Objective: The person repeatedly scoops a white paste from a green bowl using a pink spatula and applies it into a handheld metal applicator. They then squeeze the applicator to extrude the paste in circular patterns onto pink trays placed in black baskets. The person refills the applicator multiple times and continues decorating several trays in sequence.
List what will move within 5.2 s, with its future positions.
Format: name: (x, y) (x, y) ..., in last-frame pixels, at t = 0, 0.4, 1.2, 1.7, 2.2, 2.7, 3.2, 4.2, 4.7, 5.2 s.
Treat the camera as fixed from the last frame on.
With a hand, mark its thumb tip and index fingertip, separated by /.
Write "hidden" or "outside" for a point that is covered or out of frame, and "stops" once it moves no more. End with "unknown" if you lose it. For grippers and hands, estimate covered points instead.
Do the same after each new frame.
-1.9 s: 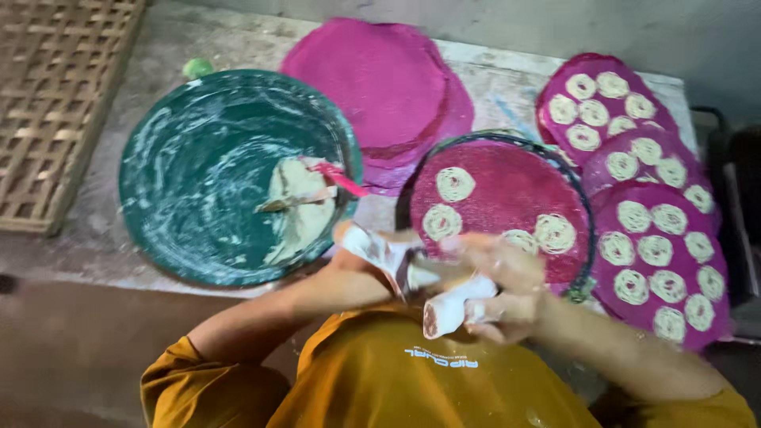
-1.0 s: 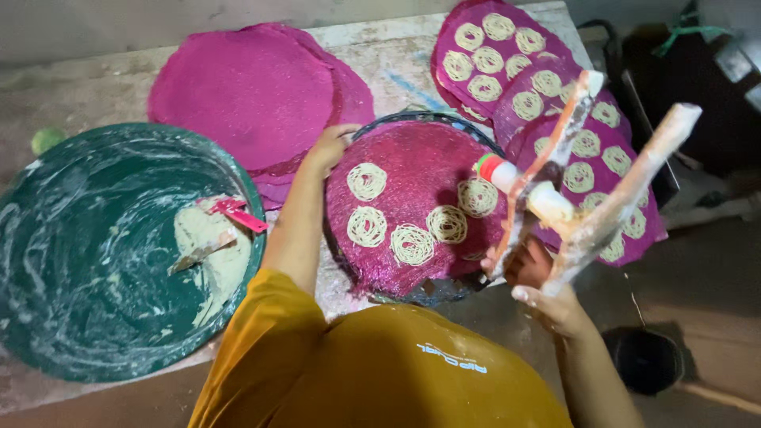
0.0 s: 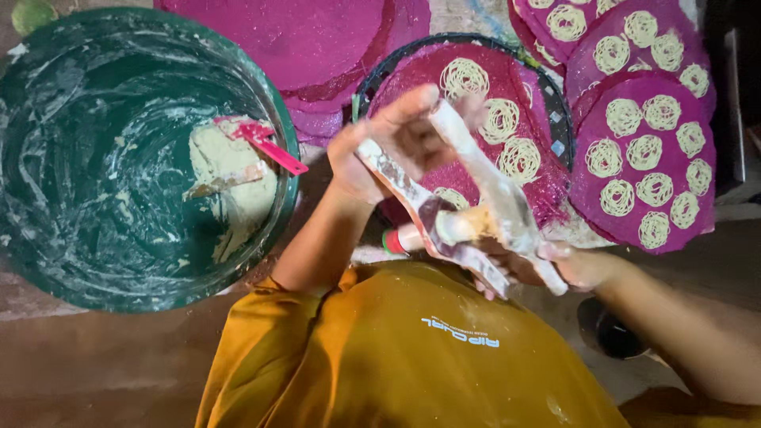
wooden dough press: (464, 224) (465, 160) (462, 150) (462, 122) (506, 139) (523, 143) (515, 143) (557, 111) (485, 85) (474, 76)
left hand: (354, 121)/(436, 80) (364, 90)/(391, 60) (356, 72)/(375, 70) (384, 90)/(416, 102) (416, 128)/(406, 78) (441, 39)/(462, 54) (435, 38)/(454, 55) (465, 141)/(460, 98) outside/(418, 16) outside/(411, 14)
right hand: (532, 240)/(470, 250) (540, 179)/(501, 200) (512, 175)/(507, 213) (515, 154)/(496, 167) (559, 179)/(522, 189) (561, 173)/(543, 205) (558, 168)/(541, 204) (589, 147)/(564, 169) (522, 109)/(521, 150) (514, 98)/(515, 139)

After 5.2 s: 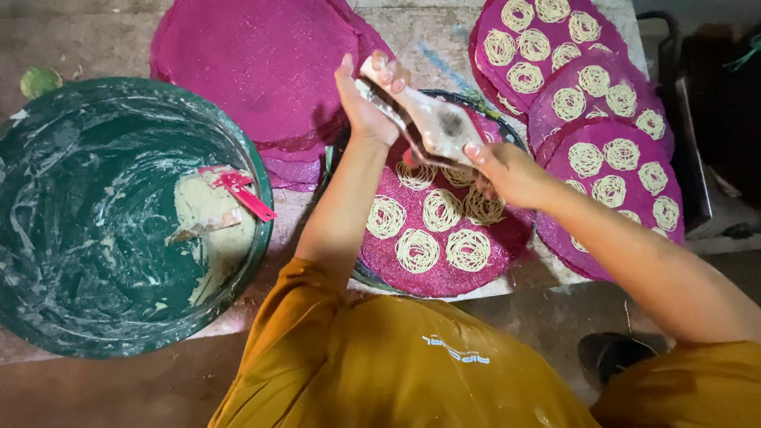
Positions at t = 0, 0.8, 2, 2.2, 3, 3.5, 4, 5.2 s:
wooden dough press: (435, 126) (460, 111) (374, 119) (385, 122) (414, 74) (303, 351) (98, 368) (60, 257)
left hand: (349, 57)/(376, 76) (396, 101)/(408, 117) (287, 64)/(302, 83) (300, 71)/(310, 94) (355, 142)/(335, 107) (347, 371)/(359, 349) (16, 389)/(1, 326) (85, 258)/(36, 247)
right hand: (473, 145)/(479, 181) (494, 140)/(495, 163) (411, 132)/(421, 141) (421, 131)/(441, 153) (445, 103)/(445, 119) (368, 318)/(383, 259) (270, 364)/(298, 311) (218, 155)/(227, 154)

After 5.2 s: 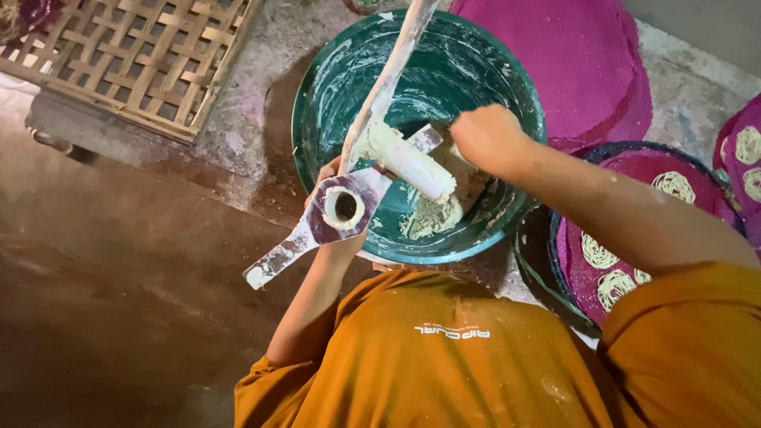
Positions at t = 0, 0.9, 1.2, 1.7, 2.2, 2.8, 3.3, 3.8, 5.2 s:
wooden dough press: (363, 172) (347, 142) (428, 176) (391, 157) (390, 158) (382, 122) (371, 96) (520, 175) (554, 103)
dough-covered knife: hidden (482, 184) (507, 165) (466, 183) (457, 184) (394, 112) (424, 140) hidden (436, 209)
left hand: (378, 182)/(353, 156) (360, 154)/(338, 125) (442, 192)/(429, 149) (408, 180)/(405, 156) (396, 171)/(386, 132) (388, 136)/(368, 112) (383, 119)/(367, 78) (460, 211)/(467, 183) (588, 98)/(577, 100)
right hand: (470, 140)/(475, 141) (511, 195)/(501, 183) (545, 175)/(525, 167) (558, 199)/(528, 181) (557, 209)/(535, 188) (458, 158)/(439, 123) (453, 160)/(439, 130) (579, 179)/(612, 88) (716, 341)/(733, 330)

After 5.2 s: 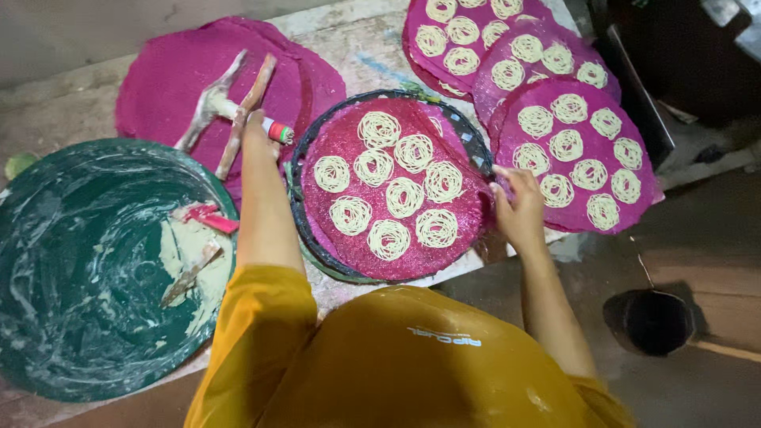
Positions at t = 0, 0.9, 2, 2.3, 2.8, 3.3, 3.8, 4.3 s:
dark pink mesh sheet with dough coils: (395, 190) (392, 182) (393, 181) (391, 180) (415, 164) (579, 163) (559, 152) (559, 152)
left hand: (258, 88)/(261, 92) (313, 205)/(298, 190) (308, 177)/(295, 163) (303, 165)/(295, 155) (343, 131)/(330, 102) (513, 125)/(508, 89) (292, 93)/(287, 73) (274, 84)/(270, 85)
right hand: (496, 187)/(498, 170) (464, 153)/(471, 150) (458, 151)/(464, 145) (456, 152)/(462, 145) (486, 134)/(484, 127) (662, 155)/(664, 152) (506, 156)/(512, 140) (479, 188)/(497, 160)

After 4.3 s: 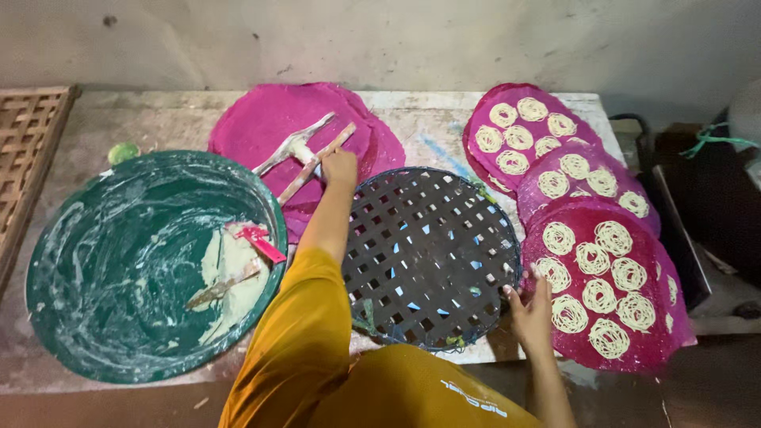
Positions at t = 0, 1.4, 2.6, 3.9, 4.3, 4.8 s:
wooden dough press: (307, 158) (295, 170) (358, 171) (151, 219) (369, 240) (431, 295)
round magenta mesh sheet: (291, 140) (420, 254) (414, 251) stops
left hand: (347, 152)/(344, 151) (345, 286)/(319, 253) (366, 220)/(383, 195) (163, 283)/(172, 257) (339, 292)/(349, 264) (340, 241)/(372, 200)
right hand: (508, 290)/(531, 268) (376, 204)/(371, 185) (407, 211)/(407, 180) (214, 188)/(174, 153) (438, 269)/(395, 270) (493, 303)/(453, 328)

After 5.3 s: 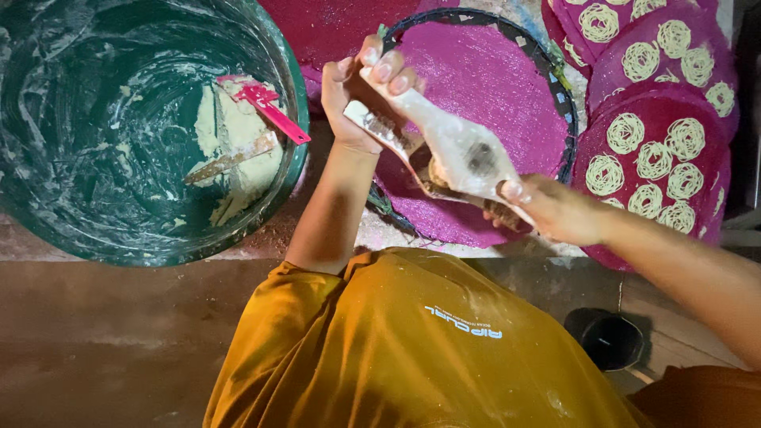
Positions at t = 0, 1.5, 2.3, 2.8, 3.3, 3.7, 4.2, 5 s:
wooden dough press: (454, 160) (486, 124) (441, 91) (444, 71) (450, 53) (452, 91) (449, 43) (463, 16)
left hand: (345, 65)/(364, 68) (396, 174)/(388, 121) (318, 7)/(354, 22) outside (379, 66)/(397, 70) (367, 39)/(363, 23) outside outside
right hand: (510, 186)/(493, 222) (537, 160)/(499, 174) (490, 104)/(490, 139) (495, 85)/(492, 117) (495, 81)/(484, 98) (514, 93)/(492, 138) (492, 51)/(493, 87) (506, 34)/(494, 58)

